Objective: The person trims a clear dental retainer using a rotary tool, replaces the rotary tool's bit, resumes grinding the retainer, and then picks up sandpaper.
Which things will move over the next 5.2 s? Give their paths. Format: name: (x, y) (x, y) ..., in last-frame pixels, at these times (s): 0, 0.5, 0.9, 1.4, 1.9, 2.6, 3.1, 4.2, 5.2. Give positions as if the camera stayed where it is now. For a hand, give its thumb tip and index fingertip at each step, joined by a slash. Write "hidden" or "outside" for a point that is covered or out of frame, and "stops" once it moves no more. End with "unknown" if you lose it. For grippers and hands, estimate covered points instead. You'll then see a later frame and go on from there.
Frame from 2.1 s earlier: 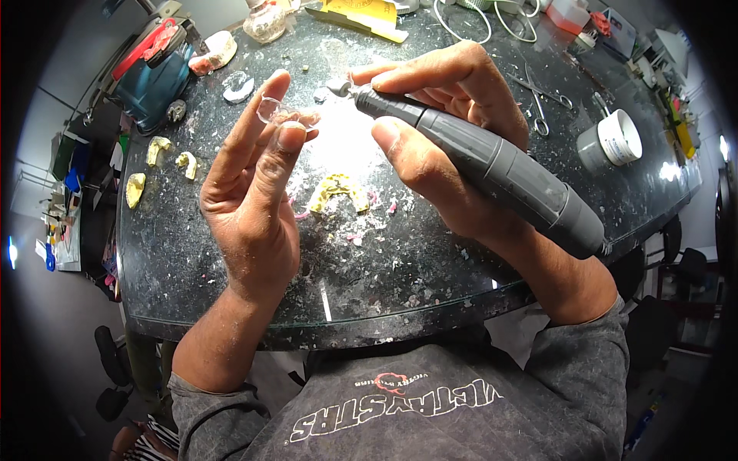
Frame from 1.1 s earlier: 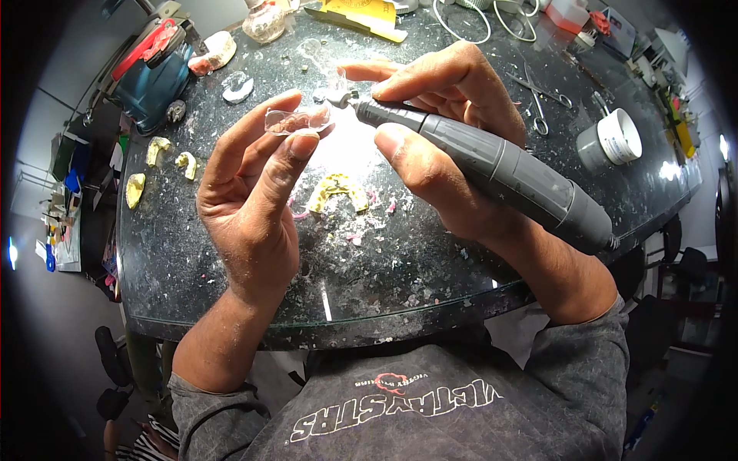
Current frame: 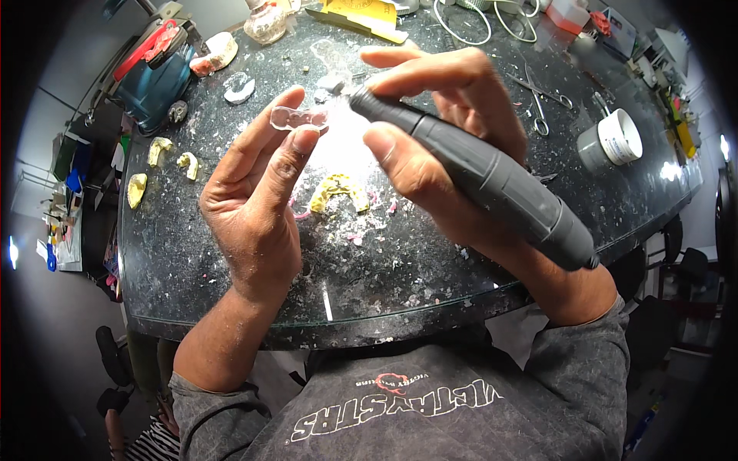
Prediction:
clear dental retainer: (324, 106) (314, 109) (313, 101) (317, 99) (301, 98) (308, 97) (310, 102) (308, 100) (321, 102)
gray rotary tool: (482, 171) (460, 5) (431, 4) (439, 4) outside (419, 198) (410, 221) (452, 172) (433, 197)
left hand: (303, 143)/(286, 96) (308, 133)/(309, 103) (305, 128)/(305, 99) (309, 129)/(304, 101) (291, 123)/(289, 101) (309, 144)/(291, 126) (305, 145)/(289, 126) (302, 137)/(284, 119) (311, 139)/(299, 115)
right hand: (381, 144)/(386, 81) outside outside outside outside (338, 165)/(334, 118) (332, 177)/(325, 127) (349, 159)/(340, 115) (354, 158)/(360, 99)

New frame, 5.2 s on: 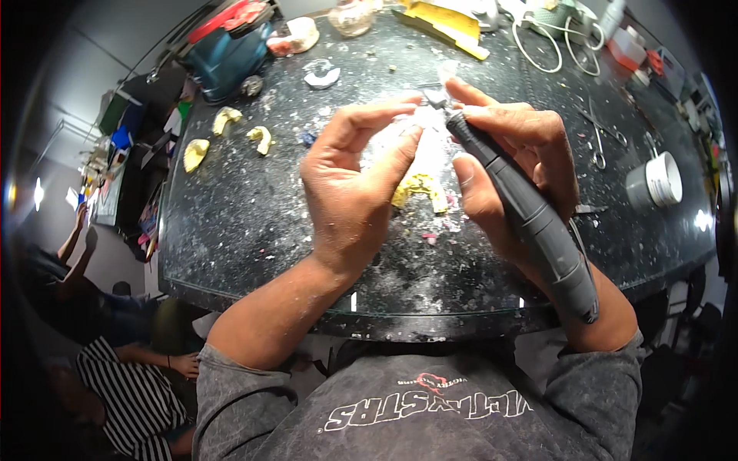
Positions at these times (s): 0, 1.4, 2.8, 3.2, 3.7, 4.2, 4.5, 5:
clear dental retainer: (429, 104) (427, 100) (425, 93) (419, 92) (425, 92) (426, 91) (451, 116) (440, 119)
gray rotary tool: (527, 207) (521, 222) (544, 188) (538, 200) (543, 197) (536, 209) (567, 142) (558, 160)
left hand: (415, 136)/(406, 111) (416, 145)/(401, 116) (411, 138)/(390, 109) (407, 141)/(390, 113) (407, 139)/(391, 112) (411, 144)/(396, 122) (429, 151)/(417, 121) (416, 131)/(415, 110)
right hand: (460, 161)/(482, 111) (457, 181)/(468, 126) (457, 152)/(477, 108) (439, 173)/(468, 113) (454, 163)/(466, 116) (448, 177)/(465, 126) (489, 97)/(493, 65) (474, 126)/(482, 80)

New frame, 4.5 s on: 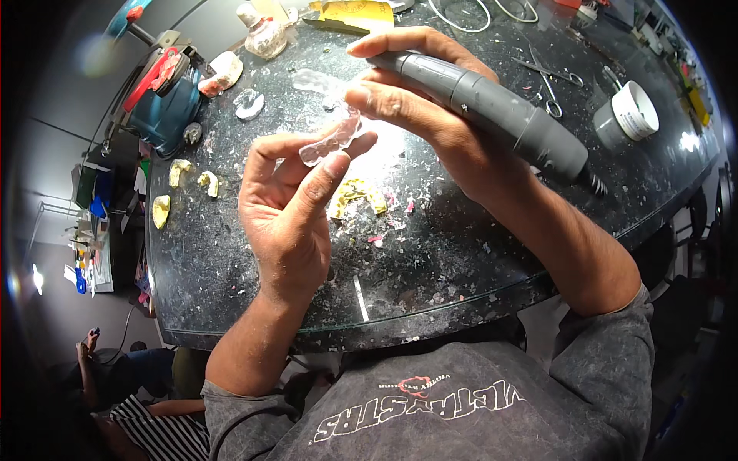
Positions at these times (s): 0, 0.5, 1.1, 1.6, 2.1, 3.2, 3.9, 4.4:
clear dental retainer: (340, 120) (335, 126) (314, 138) (298, 118) (299, 123) (301, 132) (297, 124) (296, 131)
gray rotary tool: (482, 104) (476, 127) (474, 105) (498, 100) (476, 145) (486, 135) (486, 149) (460, 171)
left hand: (332, 162)/(313, 136) (316, 146)/(319, 122) (287, 146)/(298, 113) (289, 142)/(299, 113) (298, 148)/(293, 129) (291, 153)/(273, 121) (305, 147)/(285, 127) (313, 152)/(295, 132)
right hand: (369, 87)/(370, 49) (365, 123)/(362, 71) (372, 105)/(366, 72) (394, 68)/(379, 59) (378, 119)/(380, 84) (374, 125)/(376, 99) (384, 118)/(387, 75) (344, 185)/(357, 115)

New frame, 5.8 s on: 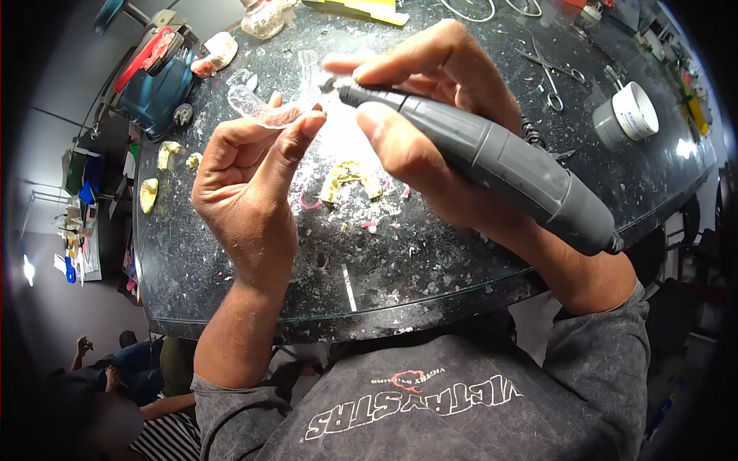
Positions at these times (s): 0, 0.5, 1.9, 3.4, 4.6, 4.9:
clear dental retainer: (288, 106) (291, 114) (293, 116) (296, 113) (320, 127) (323, 103)
gray rotary tool: (487, 152) (465, 166) (458, 176) (466, 163) (484, 117) (502, 103)
left hand: (304, 126)/(284, 130) (310, 138)/(288, 135) (308, 138)/(283, 126) (311, 138)/(289, 122) (335, 145)/(313, 113) (309, 136)/(304, 111)
right hand: (347, 145)/(368, 82) (341, 162)/(351, 102) (329, 194)/(337, 116) (333, 175)/(347, 97) (358, 90)/(370, 38) (393, 48)/(390, 21)

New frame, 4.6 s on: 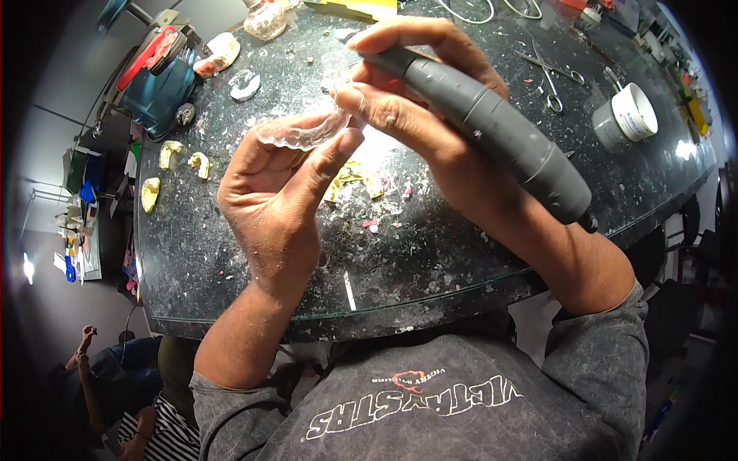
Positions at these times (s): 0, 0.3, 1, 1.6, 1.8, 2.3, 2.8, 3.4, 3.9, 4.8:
clear dental retainer: (323, 127) (326, 103) (307, 93) (309, 90) (309, 90) (312, 91) (321, 84) (338, 114) (328, 128) (277, 95)
gray rotary tool: (484, 118) (502, 104) (476, 152) (485, 148) (479, 152) (463, 168) (502, 136) (478, 102) (472, 98) (490, 100)
left hand: (338, 144)/(316, 113) (312, 135)/(307, 111) (307, 138)/(287, 111) (308, 135)/(287, 109) (309, 137)/(287, 111) (309, 138)/(289, 111) (316, 130)/(305, 107) (327, 125)/(328, 114) (315, 120)/(330, 118) (295, 122)/(298, 102)
right hand: (361, 91)/(372, 40) (396, 50)/(393, 23) (367, 141)/(369, 86) (380, 130)/(375, 82) (357, 146)/(368, 83) (335, 173)/(342, 114) (358, 107)/(377, 47) (365, 100)/(363, 57) (364, 113)/(354, 70) (399, 72)/(365, 46)

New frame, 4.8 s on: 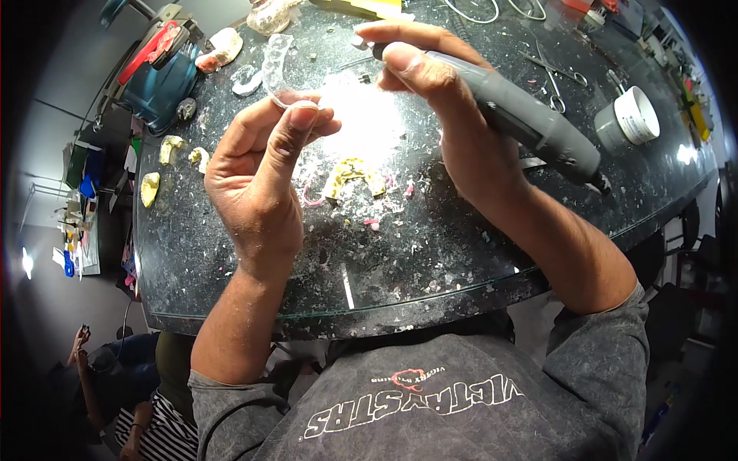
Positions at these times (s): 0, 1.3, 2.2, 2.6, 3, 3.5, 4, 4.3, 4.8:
clear dental retainer: (280, 90) (292, 104) (341, 112) (322, 97) (328, 98) (329, 96) (316, 103) (323, 83) hidden
gray rotary tool: (496, 99) (487, 124) (486, 98) (476, 153) (445, 170) (448, 175) (461, 181) (509, 94) (509, 128)
left hand: (299, 118)/(302, 98) (311, 122)/(292, 122) (338, 123)/(336, 95) (310, 120)/(296, 109) (313, 130)/(302, 112) (315, 128)/(305, 110) (310, 120)/(296, 105) (318, 110)/(312, 106) (384, 128)/(363, 65)
right hand: (405, 68)/(371, 42) (372, 104)/(383, 68) (380, 88)/(369, 59) (391, 116)/(375, 55) (356, 157)/(346, 118) (346, 163)/(340, 116) (364, 163)/(356, 122) (411, 65)/(419, 39) (477, 89)/(485, 174)

